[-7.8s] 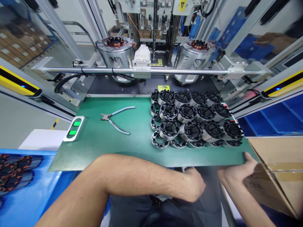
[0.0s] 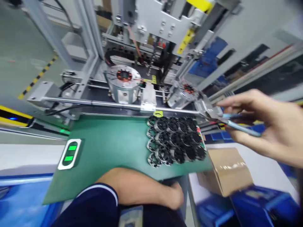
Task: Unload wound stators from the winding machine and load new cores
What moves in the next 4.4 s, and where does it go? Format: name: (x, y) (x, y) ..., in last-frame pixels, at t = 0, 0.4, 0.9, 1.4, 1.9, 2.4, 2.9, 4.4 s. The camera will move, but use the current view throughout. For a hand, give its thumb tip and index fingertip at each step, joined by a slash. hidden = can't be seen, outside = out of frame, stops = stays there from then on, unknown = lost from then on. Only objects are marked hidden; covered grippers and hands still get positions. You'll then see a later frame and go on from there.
blue-handled cutting pliers: (227, 121) (233, 169) (230, 174) stops
copper-wound stator: (124, 76) (124, 76) (124, 76) (126, 75) (127, 74) (101, 60) (101, 142) (101, 138)
copper-wound stator: (188, 89) (188, 89) (188, 89) (187, 89) (212, 69) (151, 196) (120, 146) (121, 141)
unwound steel stator core: (178, 155) (178, 155) (178, 155) (178, 155) (178, 155) hidden hidden outside
unwound steel stator core: (164, 154) (164, 154) (164, 154) (164, 154) (164, 154) hidden hidden outside
right hand: (222, 130)/(214, 108) (233, 171)/(233, 167) (245, 151)/(240, 141) (188, 105)/(187, 97) (205, 81)/(207, 83) outside/(163, 213) (124, 157)/(117, 149) outside

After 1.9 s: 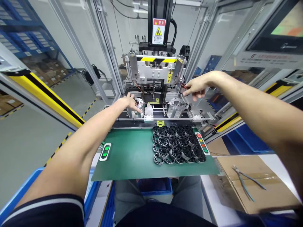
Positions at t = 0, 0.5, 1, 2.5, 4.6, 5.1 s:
copper-wound stator: (136, 102) (124, 99) (123, 143) stops
copper-wound stator: (186, 90) (148, 165) (133, 145) (134, 143) stops
unwound steel stator core: (176, 153) hidden hidden (203, 186) (180, 102) (181, 101)
unwound steel stator core: (164, 152) hidden hidden (176, 188) (140, 161) (142, 165)
left hand: (143, 114)/(134, 106) (131, 108)/(124, 108) (124, 148)/(123, 143) (190, 221)/(181, 203) (138, 167)/(139, 155) (125, 174)/(140, 162)
right hand: (180, 99)/(185, 98) (153, 177)/(153, 173) (135, 151)/(131, 147) (206, 216)/(199, 167) (180, 109)/(178, 99) unknown

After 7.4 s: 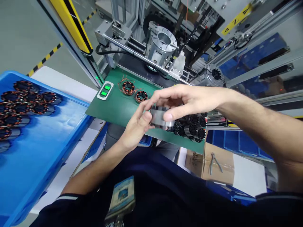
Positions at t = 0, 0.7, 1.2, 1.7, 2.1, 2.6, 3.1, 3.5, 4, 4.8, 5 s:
unwound steel stator core: (160, 117) (170, 24) (169, 28) (164, 35) stops
left hand: (151, 112)/(155, 101) (137, 98)/(136, 95) (136, 98)/(135, 96) (138, 98)/(135, 93) (139, 98)/(136, 94) (138, 100)/(138, 100) (141, 103)/(140, 107) (166, 164)/(170, 161) (163, 156)/(170, 151) stops
right hand: (167, 121)/(150, 111) (159, 42)/(165, 21) (161, 45)/(163, 26) (141, 0)/(151, 4) outside outside (240, 35)/(220, 44) (210, 132)/(207, 131) (204, 132)/(199, 130) (200, 145)/(198, 140) (200, 146)/(199, 142)

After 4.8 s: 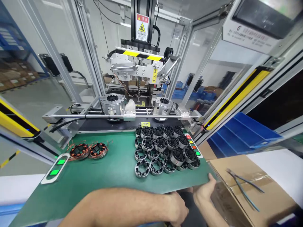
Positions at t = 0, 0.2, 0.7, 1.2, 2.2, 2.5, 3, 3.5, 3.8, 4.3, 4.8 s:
left hand: outside/(182, 214) outside/(184, 211) outside/(183, 209) outside/(182, 216) (182, 224)/(182, 224) outside/(179, 226) outside outside stops
right hand: (207, 172)/(203, 166) (208, 173)/(204, 168) (208, 174)/(207, 171) (208, 173)/(202, 166) (208, 176)/(208, 169) (208, 175)/(205, 170) (208, 175)/(207, 170) (208, 175)/(208, 173) stops

